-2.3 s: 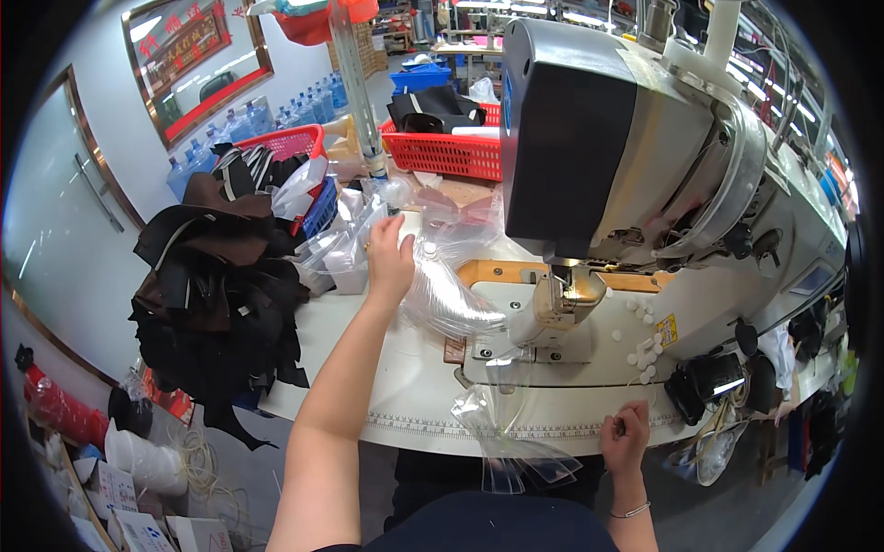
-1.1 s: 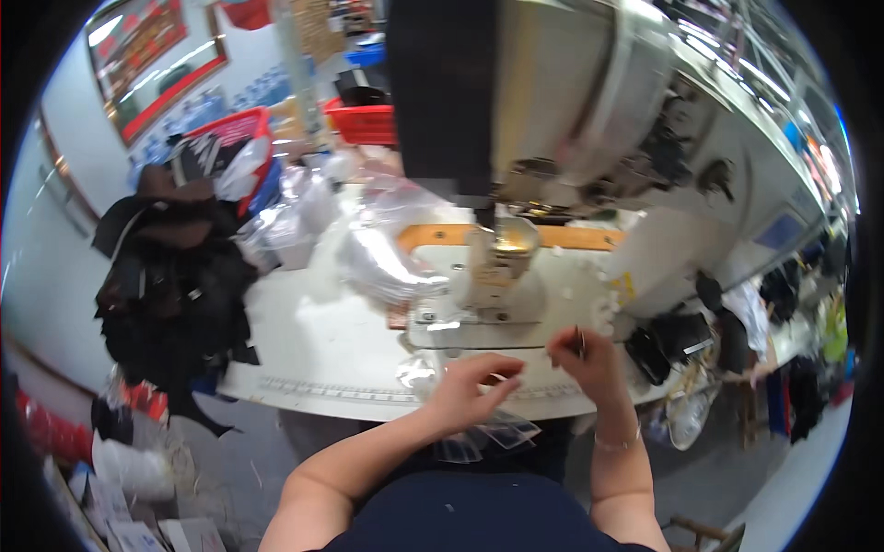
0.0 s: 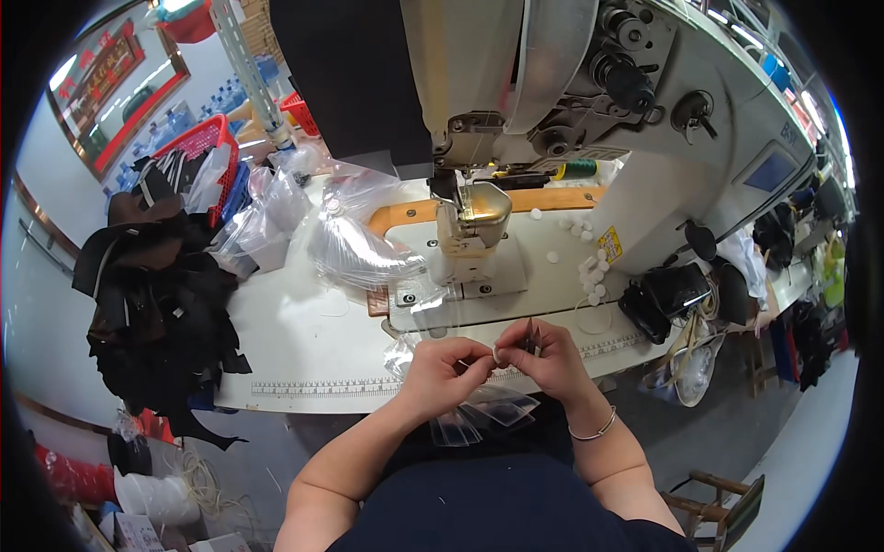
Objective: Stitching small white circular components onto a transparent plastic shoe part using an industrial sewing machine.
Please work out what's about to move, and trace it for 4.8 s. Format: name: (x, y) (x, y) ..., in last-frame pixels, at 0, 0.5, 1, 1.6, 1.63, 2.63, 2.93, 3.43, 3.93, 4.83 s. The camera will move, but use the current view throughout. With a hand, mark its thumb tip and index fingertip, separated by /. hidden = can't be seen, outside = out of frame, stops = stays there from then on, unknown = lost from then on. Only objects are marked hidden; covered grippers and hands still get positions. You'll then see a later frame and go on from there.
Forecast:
metal thread snips: (533, 339) (531, 344) (521, 360) (517, 357) (517, 356) (522, 342) (581, 317) (584, 327) (507, 328) (477, 355)
small white disc: (496, 355) (494, 357) (488, 361) hidden hidden (491, 360) (494, 317) hidden hidden hidden
left hand: (489, 361)/(493, 360) (487, 362)/(488, 361) (481, 359)/(477, 362) (485, 368)/(483, 368) (485, 368)/(483, 367) (484, 362)/(481, 362) (485, 323)/(484, 326) (553, 315)/(550, 316) (414, 366)/(396, 342) (432, 308)/(424, 295)
right hand: (502, 354)/(504, 350) (500, 354)/(501, 347) (496, 355)/(498, 348) (495, 365)/(492, 359) (493, 364)/(491, 358) (496, 361)/(495, 358) (559, 320)/(558, 318) (564, 323)/(562, 319) (482, 340)/(486, 335) (446, 368)/(454, 363)

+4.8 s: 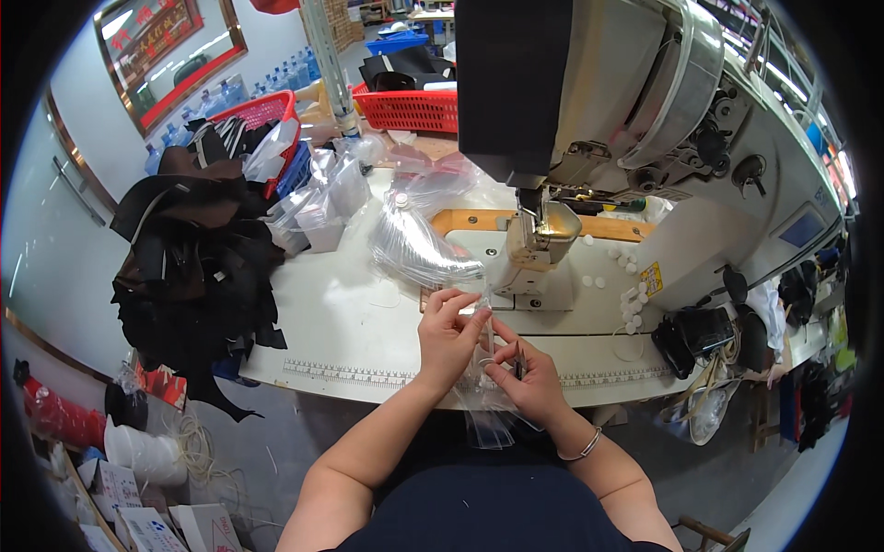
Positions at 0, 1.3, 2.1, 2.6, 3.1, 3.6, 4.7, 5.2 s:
metal thread snips: (519, 363) (509, 367) (527, 345) (521, 344) (520, 353) (520, 357) (537, 350) (539, 338)
transparent plastic strip: (482, 331) (454, 363) (484, 352) (482, 353) (483, 350) (482, 353) (486, 350) (499, 340)
left hand: (484, 313)/(478, 299) (461, 296)/(407, 218) (470, 364)/(468, 339) (477, 370)/(476, 367) (472, 361)/(468, 362) (473, 366)/(466, 368) (469, 356)/(467, 354) (484, 360)/(478, 359)
right hand: (488, 372)/(497, 368) (475, 372)/(477, 367) (500, 358)/(502, 361) (494, 365)/(496, 366) (496, 370)/(490, 357) (495, 375)/(489, 361) (507, 356)/(504, 355) (517, 327)/(518, 318)

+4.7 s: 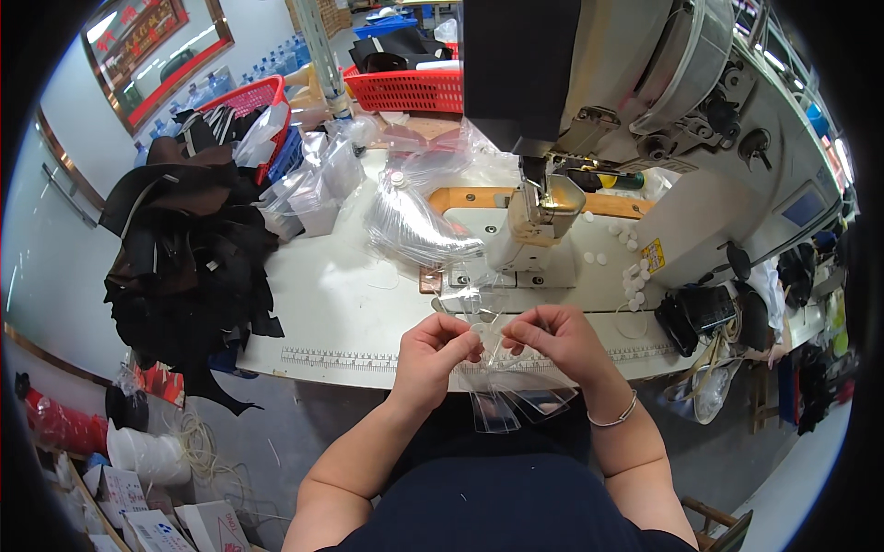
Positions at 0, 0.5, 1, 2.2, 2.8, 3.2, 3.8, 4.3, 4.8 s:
metal thread snips: (541, 327) (543, 315) (584, 280) hidden hidden hidden (591, 257) (589, 234) (563, 273)
small white disc: (479, 331) (494, 334) (522, 274) hidden hidden hidden hidden hidden hidden
transparent plastic strip: (489, 328) (502, 318) (548, 252) (549, 215) (541, 218) (538, 215) (544, 211) stops
left hand: (473, 335)/(470, 333) (488, 339)/(482, 338) (513, 279)/(508, 280) (510, 200)/(513, 196) (507, 203)/(514, 203) (517, 204)/(520, 204) (515, 203)/(515, 205) (470, 191)/(431, 154) (505, 215)/(508, 212)
right hand: (512, 334)/(508, 333) (521, 304)/(522, 294) (584, 257)/(577, 243) (594, 212)/(593, 204) (586, 219)/(584, 201) (562, 186)/(565, 163) (571, 251)/(581, 211) (591, 219)/(579, 196) (569, 253)/(562, 227)

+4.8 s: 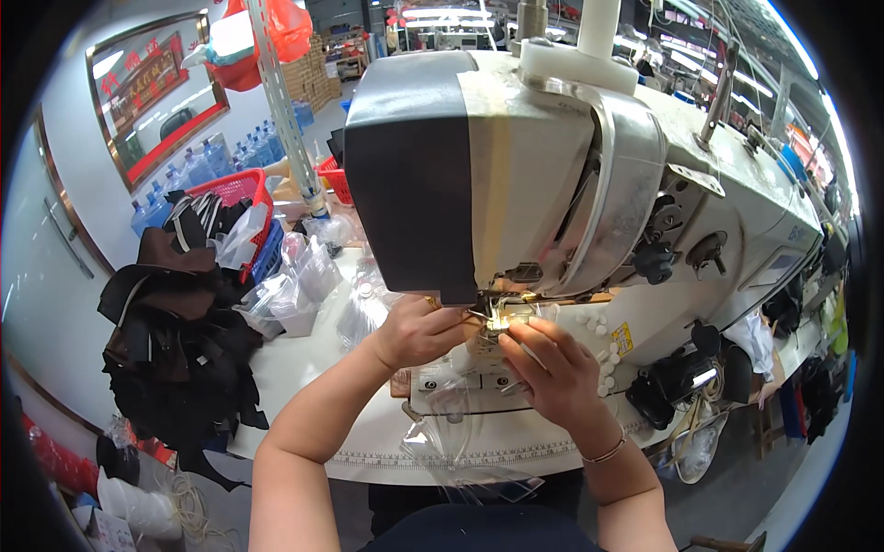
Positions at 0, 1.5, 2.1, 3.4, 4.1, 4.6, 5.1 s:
metal thread snips: (515, 386) (533, 354) hidden (542, 368) hidden hidden (548, 374)
transparent plastic strip: (497, 322) (490, 323) (491, 326) (493, 336) (492, 324) (491, 329) (488, 345)
left hand: (462, 331)/(465, 328) (469, 315)/(470, 315) (474, 323)/(482, 327) (488, 323)/(482, 312) (482, 323)/(474, 324) (470, 316)/(474, 312) (470, 326)/(466, 323)
right hand: (523, 366)/(513, 344) (537, 338)/(517, 319) (515, 355)/(508, 344) (515, 364)/(522, 364) (548, 310)/(558, 310) (559, 298)/(561, 302) (519, 372)/(522, 367)

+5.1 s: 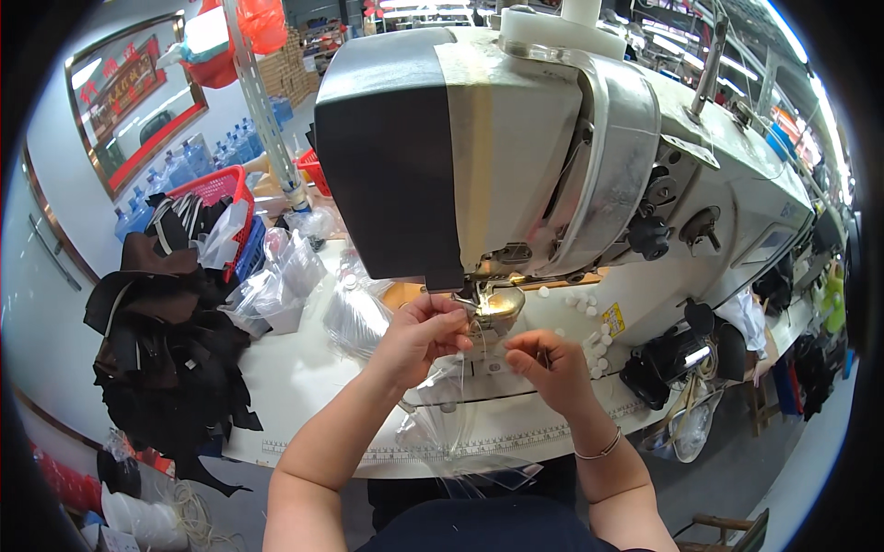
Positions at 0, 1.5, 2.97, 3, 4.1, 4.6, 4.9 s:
metal thread snips: (541, 357) hidden (411, 422) (410, 422) (418, 427) (407, 422) (440, 424)
small white disc: hidden hidden (385, 424) (385, 425) (398, 430) (401, 432) (407, 428)
transparent plastic strip: (478, 331) (482, 319) (375, 415) (376, 416) (392, 425) (398, 429) (408, 429)
left hand: (459, 312)/(455, 309) (468, 319)/(469, 325) (380, 440)/(381, 447) (382, 442)/(381, 449) (397, 446)/(391, 454) (398, 452)/(395, 457) (396, 445)/(398, 449)
right hand: (512, 357)/(515, 352) (551, 265)/(552, 262) (427, 438)/(421, 413) (422, 438)/(417, 414) (423, 434)/(422, 417) (421, 437)/(417, 419) (430, 424)/(425, 410)

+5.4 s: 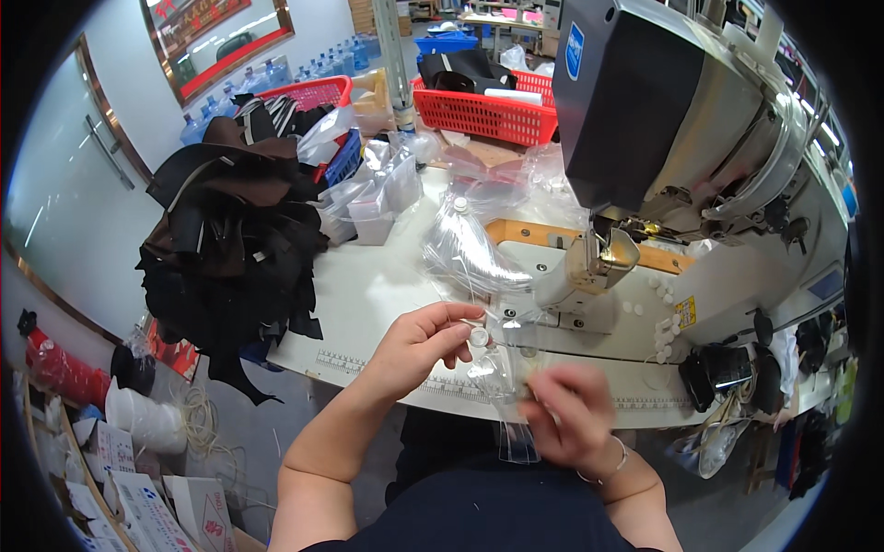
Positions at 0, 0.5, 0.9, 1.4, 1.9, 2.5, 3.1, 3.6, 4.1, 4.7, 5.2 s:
metal thread snips: (529, 347) (517, 335) (622, 371) (623, 380) (638, 302) (619, 310) (626, 349) (610, 381) (575, 352) (562, 356) (542, 394)
small white disc: (478, 335) (478, 346) (480, 182) hidden hidden hidden hidden hidden hidden hidden hidden
transparent plastic strip: (489, 345) (488, 341) (486, 174) hidden hidden hidden hidden hidden hidden hidden hidden
small white disc: hidden hidden (630, 307) (630, 307) (630, 307) (618, 331) (602, 361) hidden hidden hidden hidden
transparent plastic strip: hidden hidden hidden hidden hidden hidden hidden (526, 347) (529, 345) (530, 333) (507, 349)
left hand: (467, 331)/(482, 316) (470, 340)/(482, 319) (474, 178)/(473, 163) (485, 228)/(468, 190) (529, 333)/(536, 314) (613, 374)/(617, 358) (593, 367)/(595, 357) (517, 342)/(515, 323) (534, 320)/(520, 324) (517, 327)/(515, 321) (511, 327)/(498, 300)
right hand: (521, 403)/(531, 379) (522, 351)/(527, 333) (615, 369)/(622, 356) (617, 381)/(627, 368) (636, 308)/(641, 304) (619, 315)/(622, 308) (605, 361)/(604, 359) (582, 383)/(582, 382) (550, 358)/(548, 360) (538, 358)/(538, 336) (524, 394)/(524, 388)

